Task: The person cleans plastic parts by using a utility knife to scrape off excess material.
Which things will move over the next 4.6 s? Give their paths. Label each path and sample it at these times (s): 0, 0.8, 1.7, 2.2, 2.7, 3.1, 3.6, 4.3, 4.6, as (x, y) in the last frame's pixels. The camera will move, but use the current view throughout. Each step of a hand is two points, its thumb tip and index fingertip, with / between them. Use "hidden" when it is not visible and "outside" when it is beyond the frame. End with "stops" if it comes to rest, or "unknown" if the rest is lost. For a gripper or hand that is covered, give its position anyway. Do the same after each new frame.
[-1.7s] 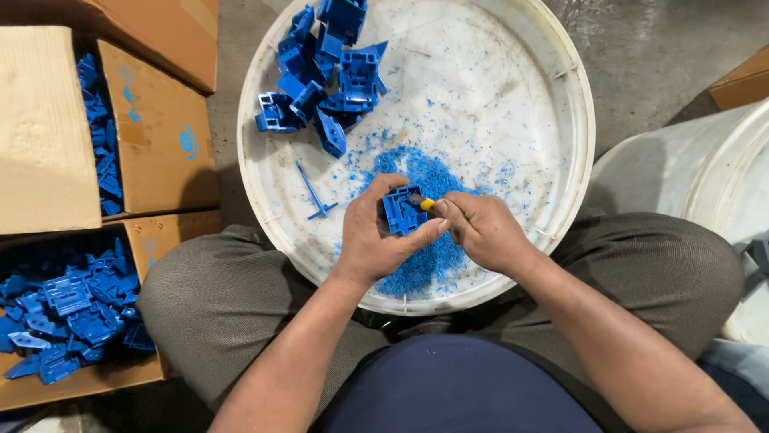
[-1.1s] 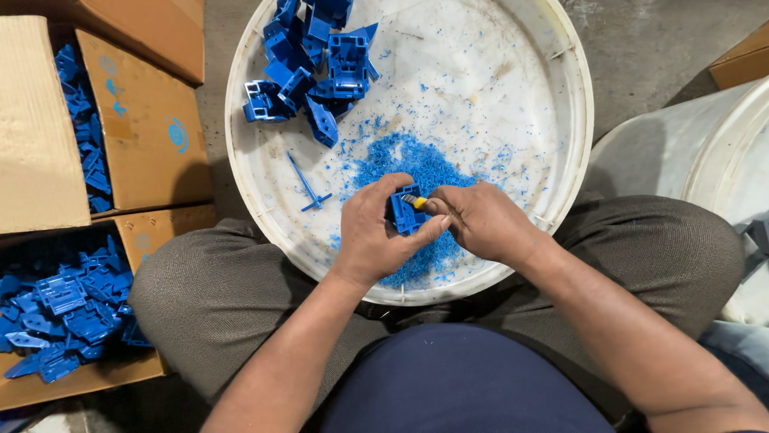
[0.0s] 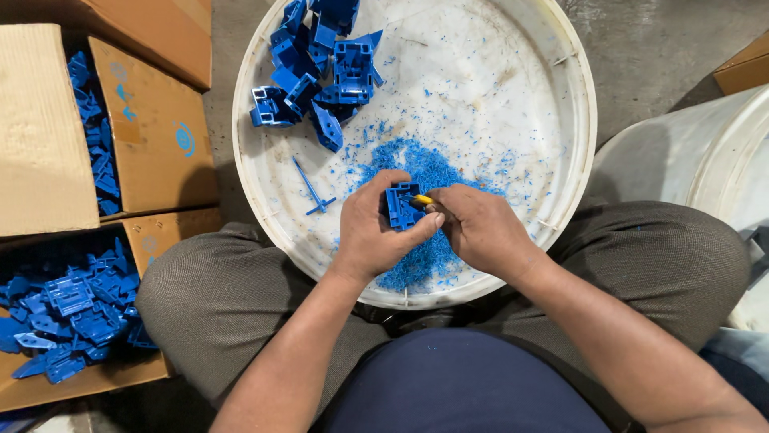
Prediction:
yellow utility knife: (424, 201) (428, 205) (422, 205) (420, 221) (423, 212) (418, 219) (414, 221) (425, 217) (420, 221)
left hand: (438, 219)/(410, 184) (430, 225)/(410, 186) (427, 224)/(408, 187) (419, 239)/(415, 199) (412, 237)/(407, 193) (413, 241)/(412, 199) (422, 242)/(411, 195) (424, 245)/(413, 195) (427, 248)/(416, 199)
right hand: (438, 213)/(430, 199) (431, 210)/(430, 199) (434, 210)/(426, 194) (427, 225)/(431, 226) (428, 222)/(428, 203) (425, 228)/(431, 209) (423, 228)/(425, 210) (427, 221)/(432, 216) (425, 227)/(433, 221)

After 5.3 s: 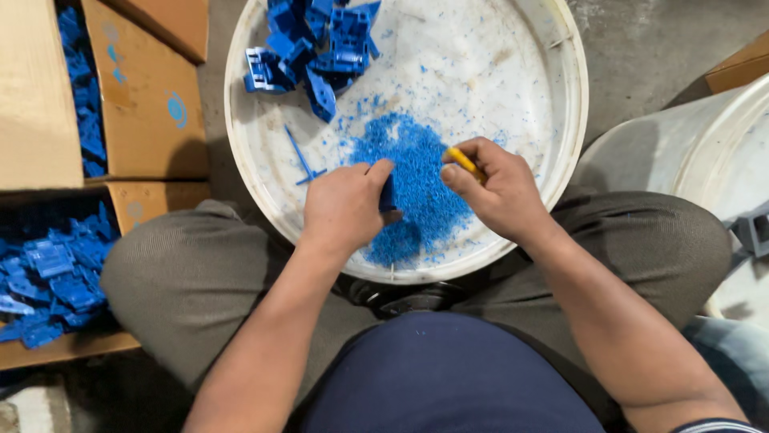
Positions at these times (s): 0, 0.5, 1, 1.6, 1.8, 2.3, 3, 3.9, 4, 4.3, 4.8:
yellow utility knife: (465, 164) (457, 165) (468, 161) (438, 166) (429, 173) (417, 200) (448, 192) (440, 204) (442, 200) (438, 196) (457, 196)
blue plastic housing part: (387, 195) (421, 187) (420, 186) (381, 180) (385, 182) (379, 177) (395, 200) (390, 209) stops
left hand: (398, 216)/(387, 168) (432, 214)/(413, 186) (437, 215)/(401, 150) (384, 193)/(377, 156) (386, 194)/(382, 161) (381, 190)/(375, 156) (394, 202)/(404, 169) (397, 189)/(403, 183) (397, 187)/(400, 184) (399, 186)/(396, 181) (404, 188)/(389, 183)
right hand: (449, 173)/(453, 161) (437, 177)/(424, 168) (452, 160)/(434, 158) (441, 174)/(433, 164) (427, 177)/(424, 169) (418, 205)/(415, 200) (415, 221)/(440, 198) (407, 216)/(441, 205) stops

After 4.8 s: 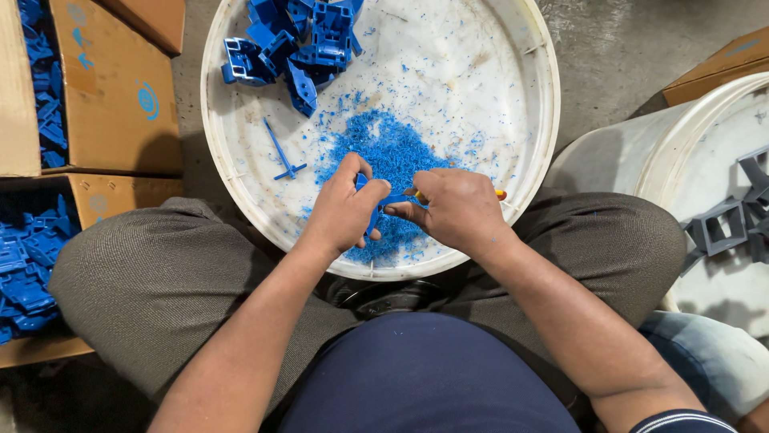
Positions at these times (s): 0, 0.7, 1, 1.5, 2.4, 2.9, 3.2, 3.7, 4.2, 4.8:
yellow utility knife: (439, 195) (427, 185) (423, 183) (429, 177) (431, 186) (473, 199) (473, 198) (490, 193) (458, 172) (418, 182)
blue plastic housing part: (374, 207) (367, 202) (370, 207) (369, 201) outside hidden hidden hidden hidden hidden
blue plastic housing part: (330, 31) (330, 31) (330, 31) (330, 31) (330, 31) (330, 31) (330, 31) (347, 35) (424, 194) (388, 193)
left hand: (386, 186)/(371, 182) (372, 167)/(373, 173) (375, 168)/(378, 181) (360, 157)/(377, 180) outside (334, 125)/(284, 64) (358, 101)/outside (347, 77)/outside (423, 237)/(416, 148) (378, 147)/(390, 162)
right hand: (385, 213)/(426, 201) (397, 206)/(424, 196) (398, 199)/(402, 188) (415, 199)/(400, 179) (411, 204)/(409, 182) (420, 206)/(419, 182) (420, 206)/(420, 180) (425, 200)/(426, 177) (432, 181)/(438, 179) (386, 227)/(408, 175)

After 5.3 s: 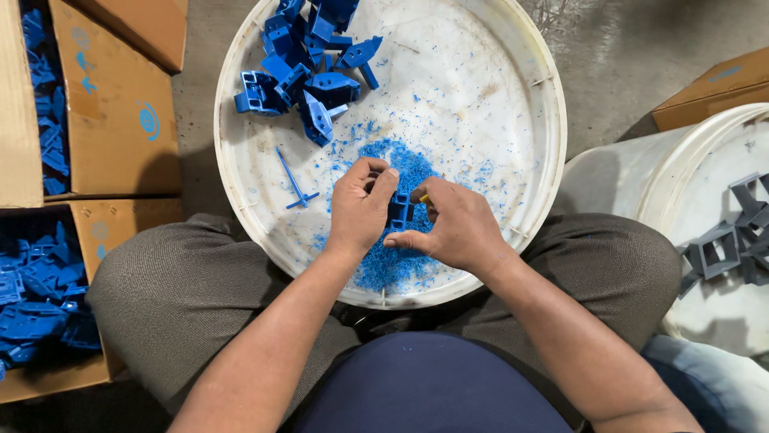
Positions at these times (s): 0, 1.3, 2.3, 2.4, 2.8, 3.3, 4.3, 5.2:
yellow utility knife: (425, 198) (421, 214) (440, 200) (442, 193) (432, 201) stops
left hand: (394, 172)/(393, 174) (397, 170)/(389, 176) (383, 164)/(397, 174) (383, 162)/(400, 182) (390, 170)/(402, 195) (395, 171)/(402, 194) (396, 171)/(402, 196) (399, 168)/(392, 200)
right hand: (387, 248)/(419, 201) (390, 242)/(432, 225) (412, 213)/(422, 204) (416, 203)/(422, 192) (398, 232)/(429, 209) (395, 232)/(430, 212) stops

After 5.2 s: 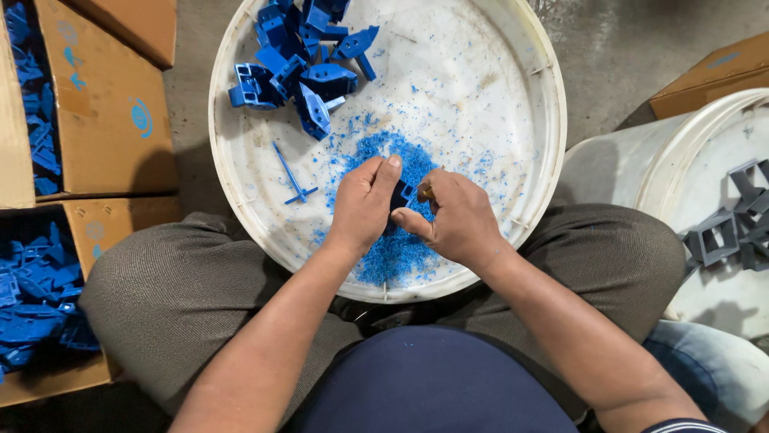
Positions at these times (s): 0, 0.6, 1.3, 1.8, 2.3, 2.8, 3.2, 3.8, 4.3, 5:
yellow utility knife: (427, 194) (422, 205) (416, 190) (415, 189) (423, 186) (411, 190) (407, 190) (423, 185) (419, 190) (416, 194)
blue plastic housing part: (400, 197) (403, 199) (399, 190) (394, 186) (389, 189) (398, 193) (398, 192) (384, 170) (392, 173) (391, 173)
left hand: (396, 157)/(390, 190) (395, 161)/(387, 192) (385, 158)/(382, 186) (378, 152)/(375, 183) (374, 150)/(374, 183) (395, 159)/(383, 187) (395, 161)/(383, 190) (383, 166)/(372, 170) (388, 182)/(379, 172) (388, 182)/(379, 172)
right hand: (391, 218)/(427, 198) (392, 218)/(425, 215) (386, 212)/(416, 191) (387, 211)/(415, 193) (393, 211)/(410, 181) (386, 217)/(415, 193) (388, 214)/(416, 204) (392, 210)/(417, 196) (388, 209)/(417, 198) (387, 209)/(428, 209)

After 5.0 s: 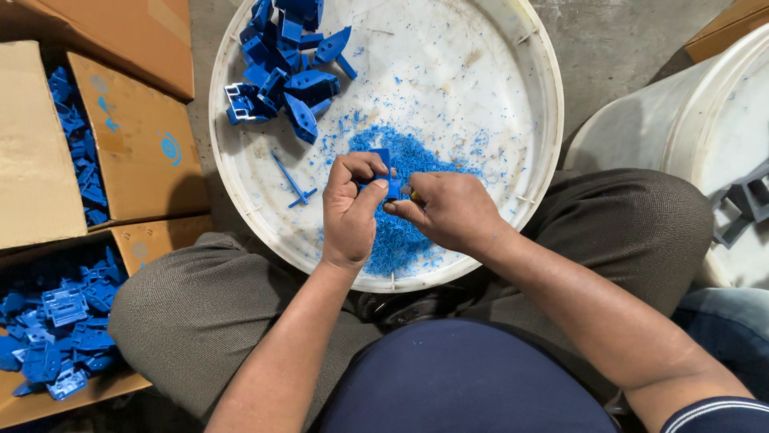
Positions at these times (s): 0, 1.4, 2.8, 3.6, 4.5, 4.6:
blue plastic housing part: (383, 177) (381, 195) stops
left hand: (381, 186)/(370, 178) (376, 164)/(380, 184) (378, 159)/(380, 183) (376, 158)/(381, 182) stops
right hand: (385, 212)/(428, 207) (380, 238)/(414, 194) (378, 238)/(406, 203) (378, 238)/(415, 203) (374, 237)/(420, 210) (374, 237)/(421, 212)

